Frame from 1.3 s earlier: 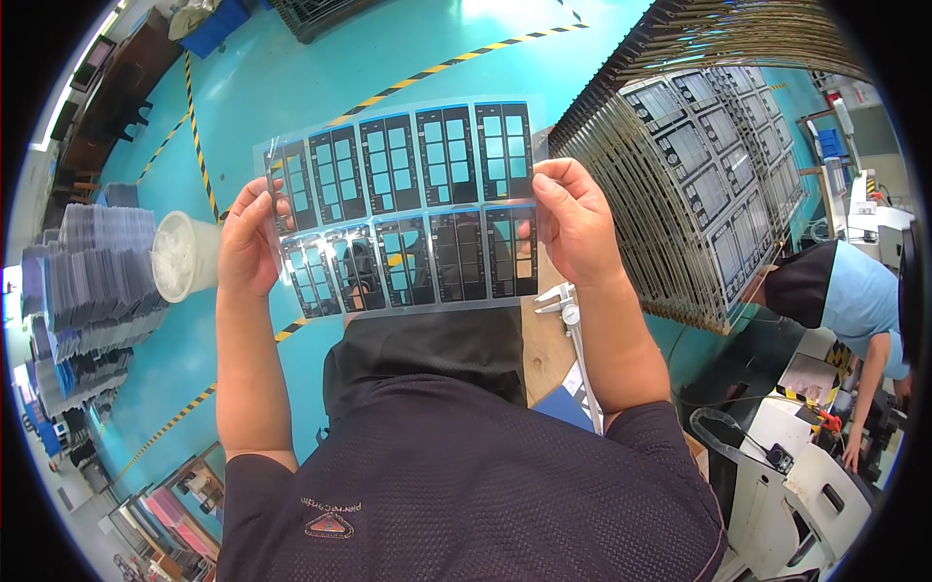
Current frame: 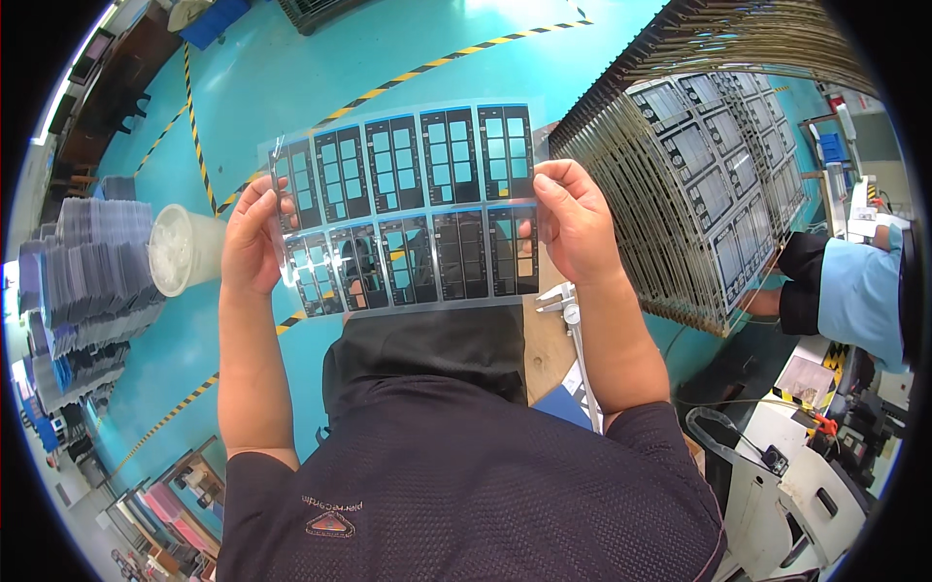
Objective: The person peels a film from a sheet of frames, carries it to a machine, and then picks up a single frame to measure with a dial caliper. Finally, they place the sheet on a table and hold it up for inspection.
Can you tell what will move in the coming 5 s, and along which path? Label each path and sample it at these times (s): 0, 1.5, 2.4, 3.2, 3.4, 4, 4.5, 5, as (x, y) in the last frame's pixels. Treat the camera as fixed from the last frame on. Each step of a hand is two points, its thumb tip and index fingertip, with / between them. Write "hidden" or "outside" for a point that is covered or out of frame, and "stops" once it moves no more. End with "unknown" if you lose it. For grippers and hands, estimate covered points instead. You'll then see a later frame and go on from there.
clear sheet of black frames with open windows: (408, 212) (243, 150) (147, 197) (290, 528) (479, 512) (480, 437) stops
left hand: (268, 194)/(278, 181) (164, 158)/(172, 148) unknown
right hand: (546, 175)/(538, 173) (252, 69)/(265, 66) (121, 371)/(144, 368) outside (328, 557)/(341, 558) outside outside outside

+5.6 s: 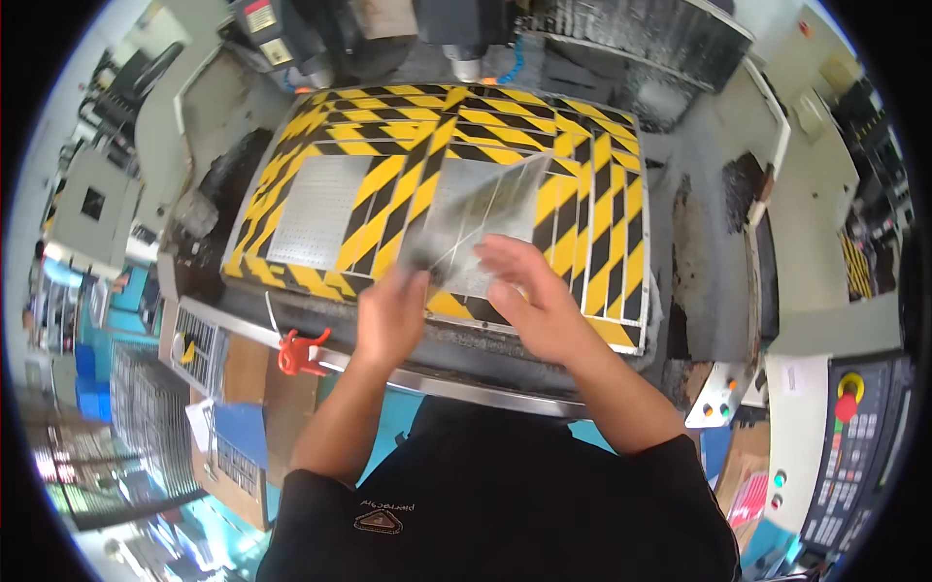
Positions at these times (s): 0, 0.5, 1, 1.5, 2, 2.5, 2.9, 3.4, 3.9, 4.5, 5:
clear sheet of black frames with filled windows: (478, 226) (311, 413) (257, 561) outside outside outside outside outside outside outside outside
left hand: (412, 282)/(417, 258) (273, 466)/(268, 436) outside/(254, 574) outside outside outside outside outside outside outside outside
right hand: (494, 287)/(497, 248) (396, 360)/(391, 354) (267, 519)/(266, 517) (243, 548)/(242, 548) (222, 552)/(223, 553) (226, 556)/(227, 557) (226, 556)/(228, 556) (225, 553)/(227, 553) (224, 551)/(226, 550) stops

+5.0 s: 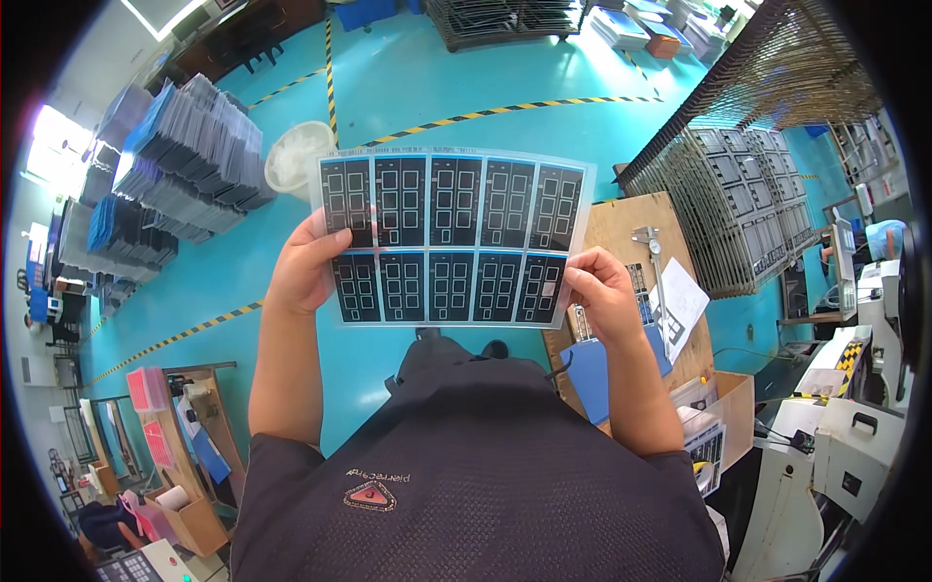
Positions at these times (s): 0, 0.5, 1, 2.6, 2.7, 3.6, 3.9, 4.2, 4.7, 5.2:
clear sheet of black frames with filled windows: (453, 244) (515, 258) (561, 257) (565, 301) (575, 307) (610, 267) stops
orange air blow gun: outside outside outside outside outside outside outside outside (585, 498) (625, 477)
single small black frame: hidden hidden hidden (690, 385) (665, 416) (550, 311) (545, 282) (529, 288) (521, 278) (494, 297)
left hand: (347, 232)/(363, 207) (493, 308)/(522, 284) (475, 283)/(489, 275) (539, 296)/(543, 286) (554, 294)/(559, 285) (543, 301)/(548, 313) (550, 260)/(560, 282) (540, 264)/(556, 288) (526, 266)/(540, 266) (503, 299)/(514, 294)
right hand: (572, 269)/(569, 268) (595, 262)/(566, 240) (622, 277)/(603, 250) (715, 381)/(705, 378) (688, 415)/(678, 412) (527, 364)/(556, 355) outside outside (496, 458)/(515, 454) (507, 434)/(518, 437)

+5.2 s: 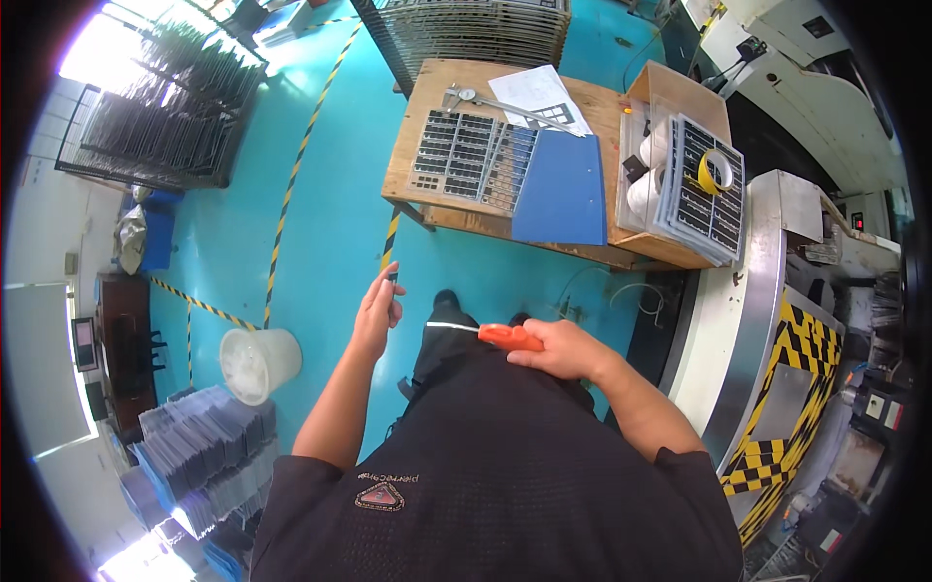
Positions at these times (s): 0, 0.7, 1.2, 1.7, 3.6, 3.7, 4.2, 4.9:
clear sheet of black frames with filled windows: (454, 153) (454, 153) (454, 153) (454, 153) (437, 281) (438, 284) (439, 286) (345, 225)
orange air blow gun: (510, 338) (760, 425) (761, 308) (761, 308) hidden hidden hidden hidden
single small black frame: (392, 291) (414, 200) (382, 226) (368, 262) hidden hidden hidden hidden
metal dial caliper: (498, 105) (498, 105) (490, 90) (479, 86) (469, 253) (468, 251) (461, 252) (451, 259)
left hand: (395, 284)/(402, 269) (412, 170)/(425, 176) (374, 221)/(380, 215) (351, 250)/(368, 258) (419, 258)/(421, 257) (421, 261)/(422, 260) (422, 268)/(422, 265) (323, 238)/(323, 229)
right hand: (515, 358)/(533, 345) (722, 427)/(728, 436) (507, 116)/(509, 110) (462, 102)/(479, 100) (482, 266)/(492, 262) (482, 265)/(492, 261) (476, 263)/(487, 261) (469, 281)/(485, 277)

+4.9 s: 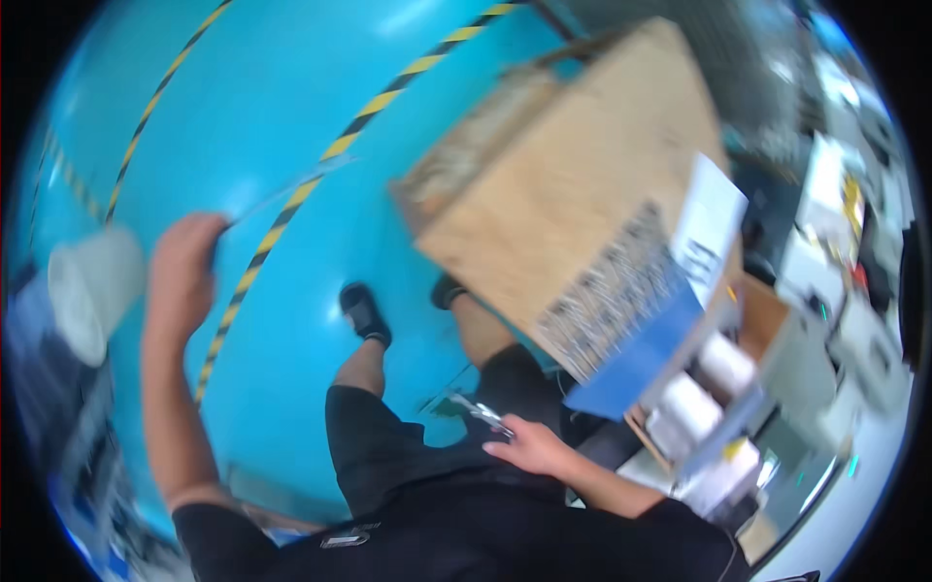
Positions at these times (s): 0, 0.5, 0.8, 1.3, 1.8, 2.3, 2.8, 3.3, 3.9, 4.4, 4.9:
clear sheet of black frames with filled windows: (284, 192) (581, 228) stops
metal dial caliper: (488, 418) (511, 418) (513, 403) (531, 388) (508, 379) (516, 381) (521, 380) stops
left hand: (225, 248)/(230, 223) (526, 140)/(566, 138) (279, 286)/(271, 276) (305, 277)/(295, 274) (300, 268)/(294, 266) (297, 270)/(293, 269) (300, 270)/(297, 268) (329, 268)/(324, 267) (310, 254)/(306, 252) (307, 250)/(304, 251) (296, 248)/(296, 245)
right hand: (491, 443)/(502, 427) (515, 453)/(524, 431) (521, 425)/(538, 415) (521, 408)/(539, 403) (493, 398)/(511, 383) (499, 401)/(519, 387) (502, 397)/(523, 382) (505, 399)/(523, 384) (511, 397)/(528, 387) (509, 393)/(528, 375) (517, 401)/(535, 400)

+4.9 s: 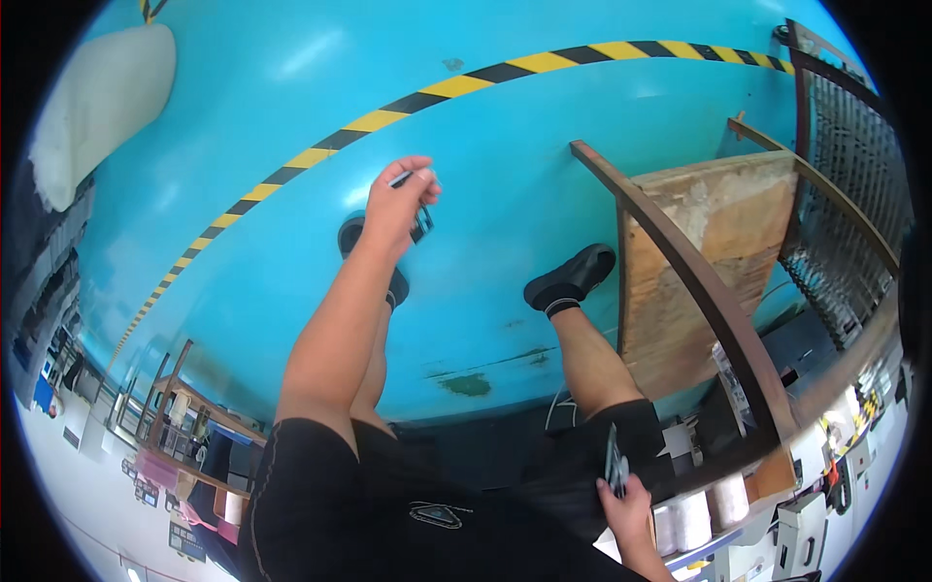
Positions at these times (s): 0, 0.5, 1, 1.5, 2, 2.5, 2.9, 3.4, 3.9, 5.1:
single small black frame: (414, 208) hidden outside outside outside (232, 570) (235, 547) (248, 537) hidden (213, 527)
metal dial caliper: (616, 466) (596, 508) (576, 528) (240, 490) (175, 461) (140, 444) (148, 448) (167, 490) (166, 487) (168, 496)
right hand: (602, 483)/(617, 486) (582, 532)/(600, 528) (571, 538)/(607, 521) (278, 511)/(272, 502) (183, 472)/(174, 461) (140, 451)/(130, 441) (145, 455)/(141, 453) (170, 495)/(166, 494) (169, 491)/(165, 491) (173, 501)/(171, 495)

